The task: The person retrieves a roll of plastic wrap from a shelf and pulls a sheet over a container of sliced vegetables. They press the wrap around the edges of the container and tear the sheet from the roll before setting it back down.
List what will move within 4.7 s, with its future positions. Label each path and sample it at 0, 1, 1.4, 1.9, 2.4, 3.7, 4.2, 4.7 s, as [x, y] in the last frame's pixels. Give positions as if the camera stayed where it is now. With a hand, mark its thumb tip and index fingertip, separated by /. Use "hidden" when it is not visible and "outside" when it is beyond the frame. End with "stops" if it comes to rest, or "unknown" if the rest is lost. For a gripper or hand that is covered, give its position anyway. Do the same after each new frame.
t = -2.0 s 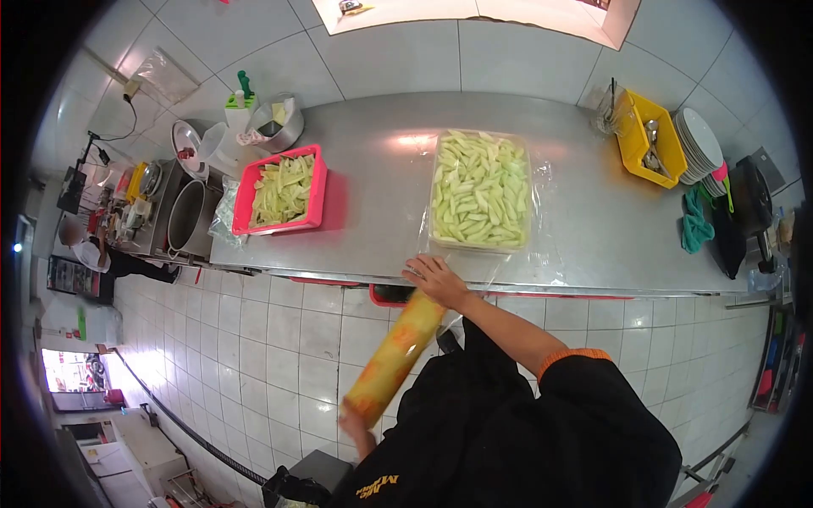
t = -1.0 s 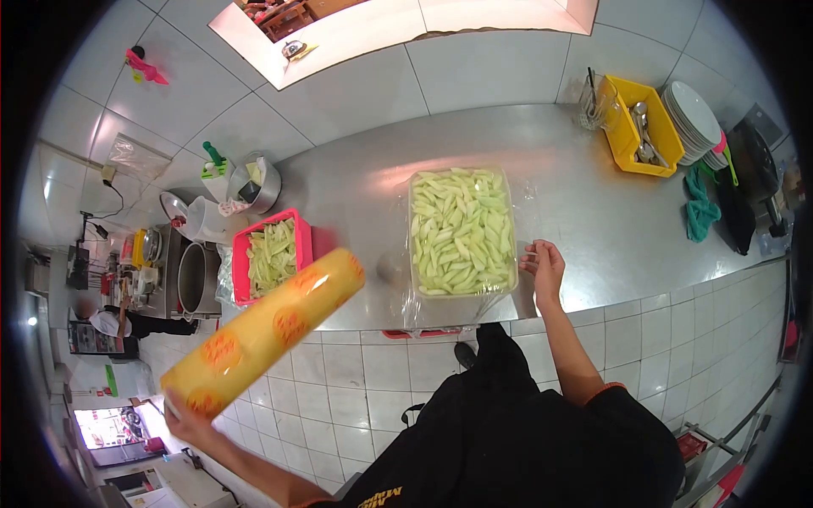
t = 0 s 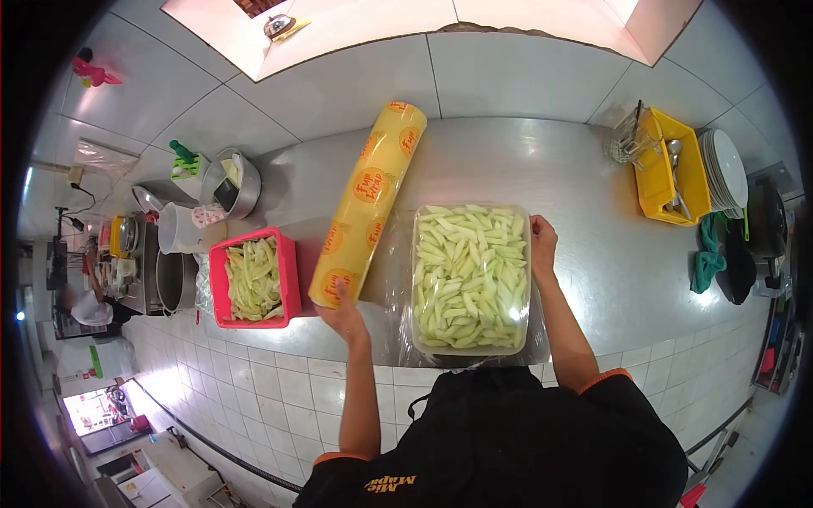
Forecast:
left hand: [336, 278]/[320, 277] [389, 277]/[386, 267] [437, 366]/[429, 359] [407, 305]/[407, 298] [410, 269]/[423, 255] [409, 318]/[404, 308] [412, 347]/[403, 342] [403, 354]/[387, 369]
right hand: [527, 215]/[524, 226] [564, 261]/[561, 258] [484, 356]/[492, 345] [532, 303]/[536, 301] [535, 298]/[526, 270] [523, 312]/[531, 306] [511, 367]/[523, 366] [534, 339]/[535, 328]

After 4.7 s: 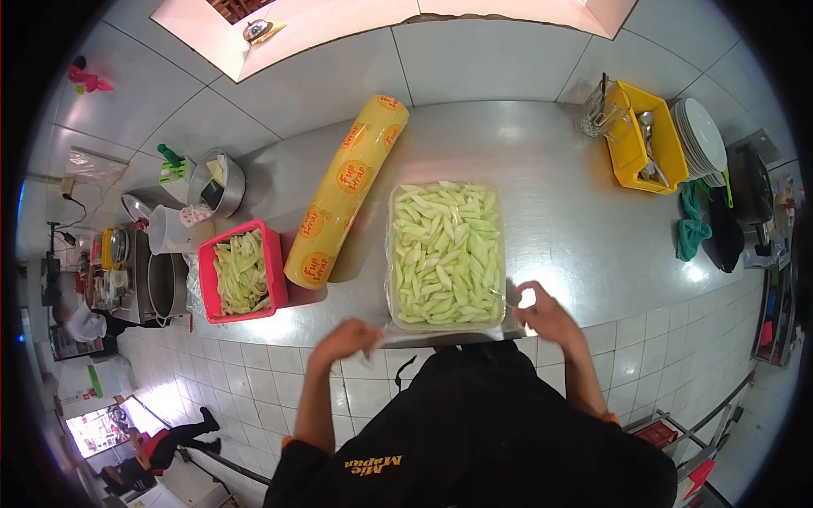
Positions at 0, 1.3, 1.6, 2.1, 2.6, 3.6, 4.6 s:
yellow roll of plastic wrap: [346, 188] [346, 188] [346, 188] [346, 188] [344, 194] [456, 288] [453, 297]
clear container of sliced vegetables: [446, 254] [448, 252] [488, 263] [653, 272] stops
left hand: [387, 331]/[372, 348] [388, 269]/[393, 256] [440, 283]/[437, 265] [632, 297]/[612, 271] [339, 260]/[302, 222] [344, 312]/[344, 297] [342, 304]/[340, 298]
right hand: [517, 308]/[517, 297] [508, 264]/[509, 248] [553, 267]/[531, 271] [688, 260]/[674, 265] [560, 175]/[564, 158] [561, 265]/[567, 265] [559, 273]/[561, 271]

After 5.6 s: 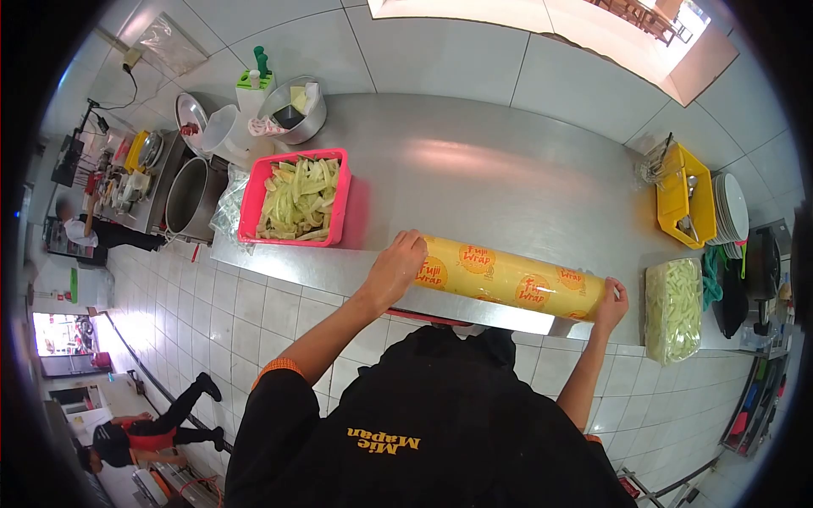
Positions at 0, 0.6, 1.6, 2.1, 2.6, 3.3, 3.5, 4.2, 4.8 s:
yellow roll of plastic wrap: [511, 278] [507, 277] [502, 268] [509, 272] [508, 269] [490, 294] [490, 294] [507, 107] [504, 113]
left hand: [424, 255]/[421, 253] [433, 313]/[436, 309] [394, 311]/[398, 314] [403, 303]/[403, 305] [402, 318]/[400, 318] [372, 314]/[377, 302] [330, 315]/[325, 311] [427, 98]/[426, 93] [446, 93]/[438, 76]
right hand: [609, 278]/[610, 280] [610, 258]/[616, 259] [542, 307]/[545, 294] [568, 284]/[570, 276] [567, 329]/[571, 329] [587, 331]/[573, 329] [610, 357]/[607, 358] [575, 112]/[574, 118] [674, 362]/[666, 383]

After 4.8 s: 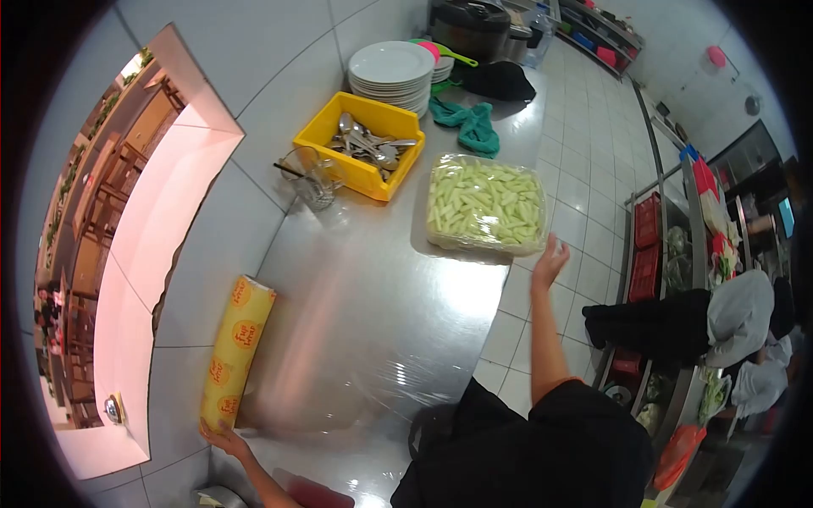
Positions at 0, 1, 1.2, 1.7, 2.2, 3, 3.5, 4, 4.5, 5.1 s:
yellow roll of plastic wrap: [236, 354] [235, 350] [233, 356] [231, 373] [232, 370] [167, 388] outside [468, 450] [461, 473] outside
clear container of sliced vegetables: [486, 204] [425, 295] [385, 384] [386, 431] [371, 444] stops
left hand: [217, 420]/[200, 418] [220, 420]/[201, 418] [222, 420]/[203, 419] [220, 421]/[204, 422] [221, 422]/[204, 424] [152, 469]/[157, 462] outside [427, 499]/[435, 495] outside/[451, 507] outside
right hand: [546, 234]/[566, 239] [510, 306]/[485, 293] [469, 357]/[439, 348] [433, 398]/[414, 391] [362, 382]/[349, 345] [145, 261]/[159, 260] [549, 460]/[529, 432] [483, 395]/[489, 372] outside [444, 475]/[442, 480]

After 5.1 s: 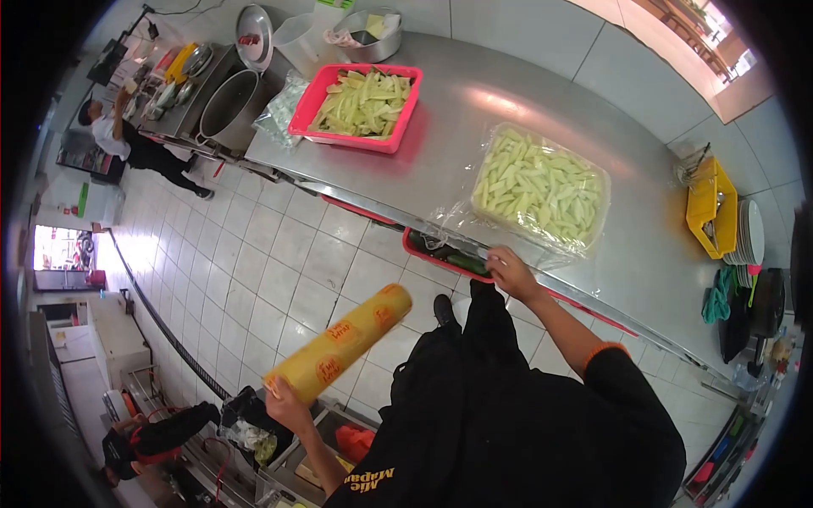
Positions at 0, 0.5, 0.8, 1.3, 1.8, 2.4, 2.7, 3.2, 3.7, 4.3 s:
yellow roll of plastic wrap: [340, 345] [351, 282] [397, 259] [448, 241] hidden hidden hidden hidden hidden hidden
left hand: [278, 373]/[283, 376] [298, 316]/[306, 317] [360, 284]/[368, 285] [459, 247]/[459, 242] [457, 237]/[447, 222] [464, 223]/[463, 218] [467, 219]/[461, 222] [467, 187]/[467, 183] [484, 128]/[480, 136] [494, 168]/[488, 149]
right hand: [492, 269]/[488, 265] [573, 299]/[575, 295] [584, 306]/[584, 303] [570, 269]/[572, 263] [548, 258]/[542, 262] [580, 264]/[573, 257] [589, 259]/[585, 265] [592, 250]/[587, 253] [610, 186]/[601, 187] [590, 234]/[590, 231]

